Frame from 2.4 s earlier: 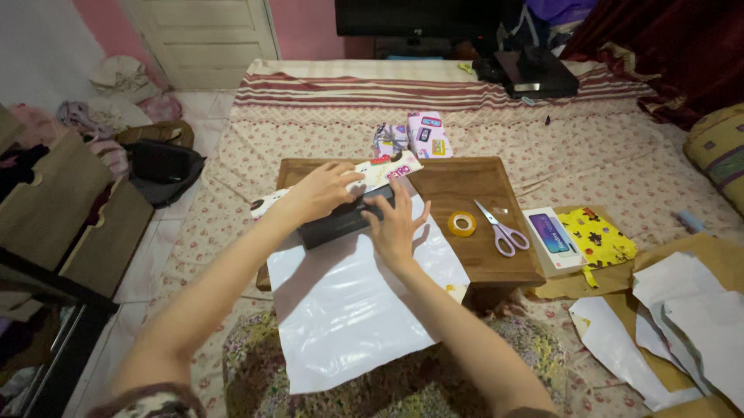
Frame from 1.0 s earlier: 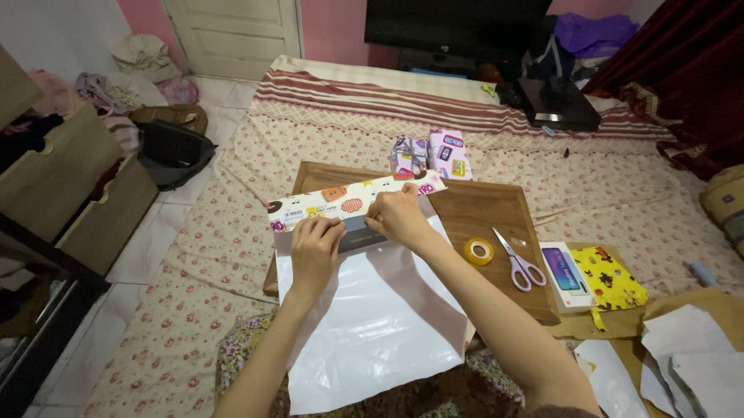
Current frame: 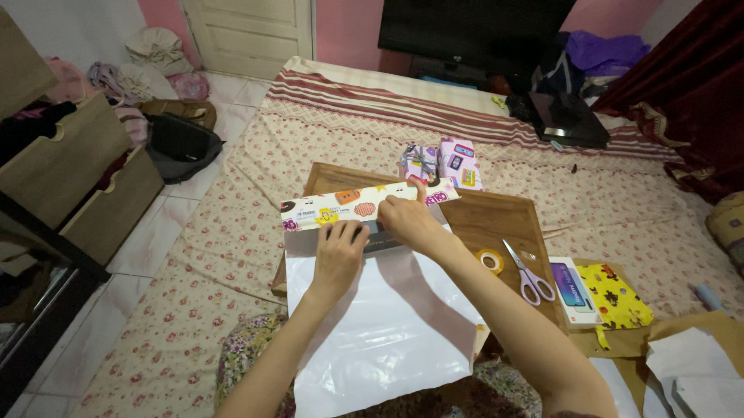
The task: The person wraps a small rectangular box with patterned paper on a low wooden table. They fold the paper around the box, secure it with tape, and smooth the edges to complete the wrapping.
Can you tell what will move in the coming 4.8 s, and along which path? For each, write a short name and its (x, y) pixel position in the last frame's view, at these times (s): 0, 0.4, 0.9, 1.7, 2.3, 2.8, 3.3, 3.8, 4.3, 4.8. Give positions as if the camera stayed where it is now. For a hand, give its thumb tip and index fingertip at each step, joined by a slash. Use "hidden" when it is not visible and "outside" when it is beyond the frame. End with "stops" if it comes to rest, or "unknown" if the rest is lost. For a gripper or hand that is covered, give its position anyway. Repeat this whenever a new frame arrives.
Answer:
black rectangular box: (374, 236) (371, 222) (375, 231) (374, 250) (380, 250) (382, 248) (387, 246) (385, 248) (378, 248) (374, 247)
right hand: (384, 217)/(387, 218) (385, 189)/(387, 184) (395, 188)/(396, 188) (386, 248)/(385, 244) (404, 250)/(395, 219) (400, 246)/(397, 218) (436, 183)/(440, 187) (411, 225)/(422, 182) (400, 246)/(389, 223) (393, 245)/(381, 232)

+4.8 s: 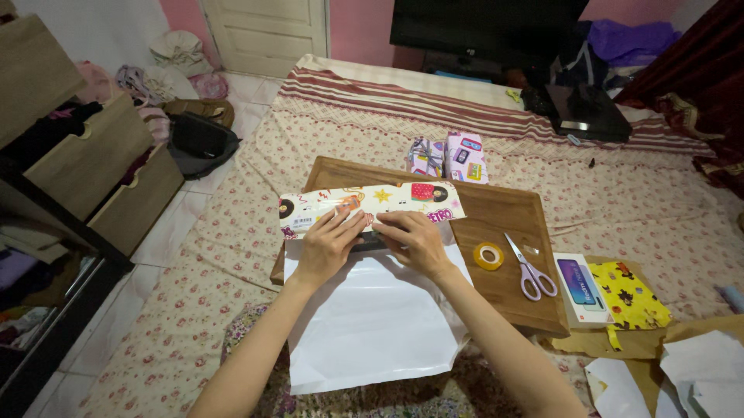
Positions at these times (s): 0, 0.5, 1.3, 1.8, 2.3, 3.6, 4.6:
patterned wrapping paper sheet: (372, 281) (370, 284) (367, 280) (357, 278) (356, 282) (373, 278) (373, 277)
left hand: (360, 238)/(365, 218) (359, 238)/(365, 218) (361, 241)/(364, 219) (359, 241)/(362, 219) (358, 241)/(363, 219) (346, 244)/(321, 222) (359, 252)/(364, 233)
right hand: (388, 239)/(375, 225) (388, 239)/(372, 230) (376, 253)/(386, 236) (371, 244)/(379, 233) (373, 241)/(376, 236) (422, 214)/(421, 204) (383, 240)/(385, 229)

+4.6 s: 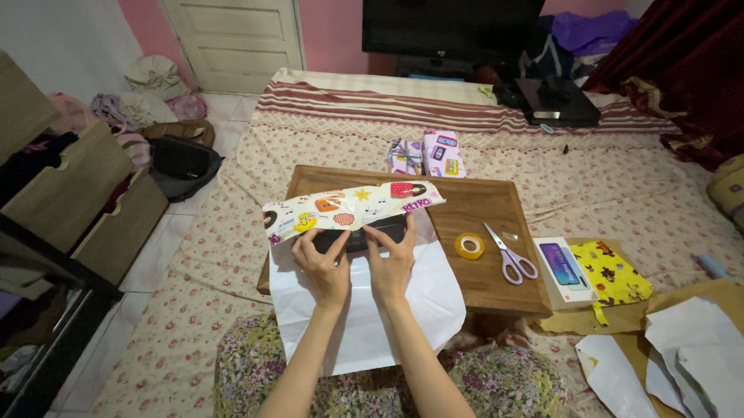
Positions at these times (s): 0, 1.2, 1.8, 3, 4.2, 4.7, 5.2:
patterned wrapping paper sheet: (360, 273) (360, 270) (363, 266) (357, 275) (363, 283) (354, 225) (338, 210)
left hand: (345, 251)/(347, 232) (348, 236)/(351, 219) (345, 235)/(350, 219) (343, 244)/(342, 219) (345, 243)/(357, 221) (323, 207)/(334, 208) (237, 156)/(283, 160)
right hand: (366, 237)/(367, 226) (395, 249)/(397, 230) (409, 258)/(401, 247) (399, 246)/(402, 214) (391, 355)/(374, 350) (365, 193)/(369, 194) (345, 182)/(352, 175)

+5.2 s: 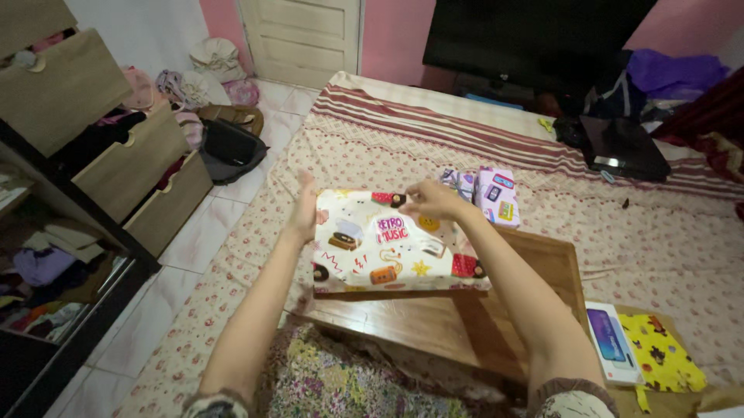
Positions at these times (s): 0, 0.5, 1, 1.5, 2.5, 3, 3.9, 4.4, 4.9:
patterned wrapping paper sheet: (393, 242) (394, 239) (411, 270) (426, 262) (409, 248) (416, 256) (411, 245) stops
left hand: (305, 173)/(349, 183) (330, 243)/(331, 233) (405, 279)/(379, 243) (468, 287)/(449, 236) (374, 271)/(408, 259) (392, 274)/(405, 259) (328, 220)/(332, 223) (330, 238)/(317, 223) (349, 249)/(335, 230)
right hand: (404, 212)/(411, 205) (406, 211)/(404, 208) (429, 235)/(431, 243) (464, 268)/(448, 269) (494, 253)/(507, 242) (492, 276)/(496, 267) (402, 269)/(401, 222) (403, 276)/(402, 222) (432, 274)/(401, 223)

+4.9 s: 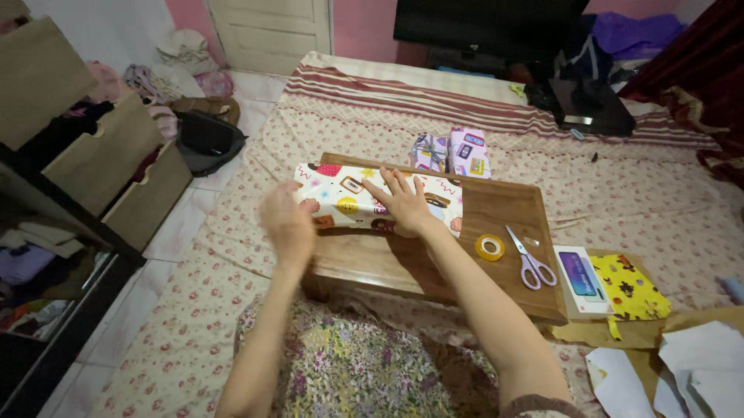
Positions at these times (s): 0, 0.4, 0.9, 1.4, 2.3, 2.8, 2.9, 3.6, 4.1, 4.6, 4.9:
left hand: (313, 205)/(297, 188) (367, 215)/(372, 188) (356, 213)/(371, 195) (394, 235)/(400, 173) (399, 234)/(408, 188) (384, 233)/(385, 221) (373, 238)/(373, 236) (401, 203)/(404, 178) (393, 209)/(394, 181) (374, 197)/(344, 175) (302, 179)/(289, 171)
right hand: (398, 226)/(363, 180) (386, 240)/(379, 178) (396, 230)/(382, 191) (407, 159)/(405, 162) (415, 176)/(409, 182) (409, 233)/(395, 220) (410, 234)/(396, 221) (406, 238)/(395, 221) (385, 179)/(386, 165) (385, 192)/(402, 170) (383, 194)/(400, 170)

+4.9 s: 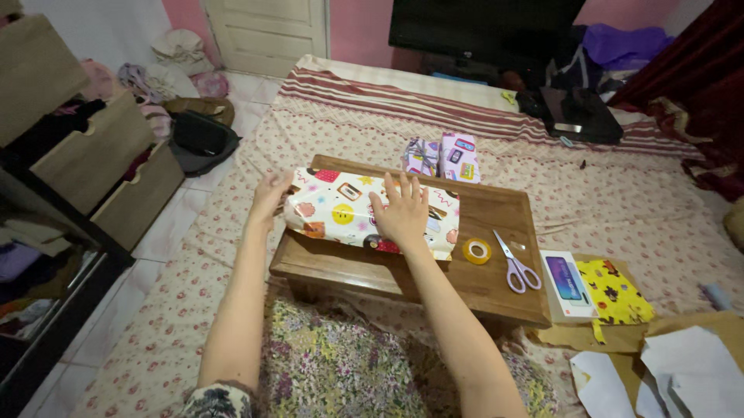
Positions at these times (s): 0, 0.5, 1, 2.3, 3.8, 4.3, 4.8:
left hand: (292, 180)/(279, 173) (367, 235)/(364, 196) (354, 227)/(366, 207) (367, 200)/(376, 187) (295, 206)/(280, 182) (289, 200)/(273, 172) (374, 223)/(374, 197)
right hand: (371, 196)/(388, 173) (369, 197)/(385, 172) (386, 237)/(379, 177) (378, 221)/(387, 179) (387, 228)/(371, 201) (389, 232)/(372, 205) (391, 232)/(383, 207)

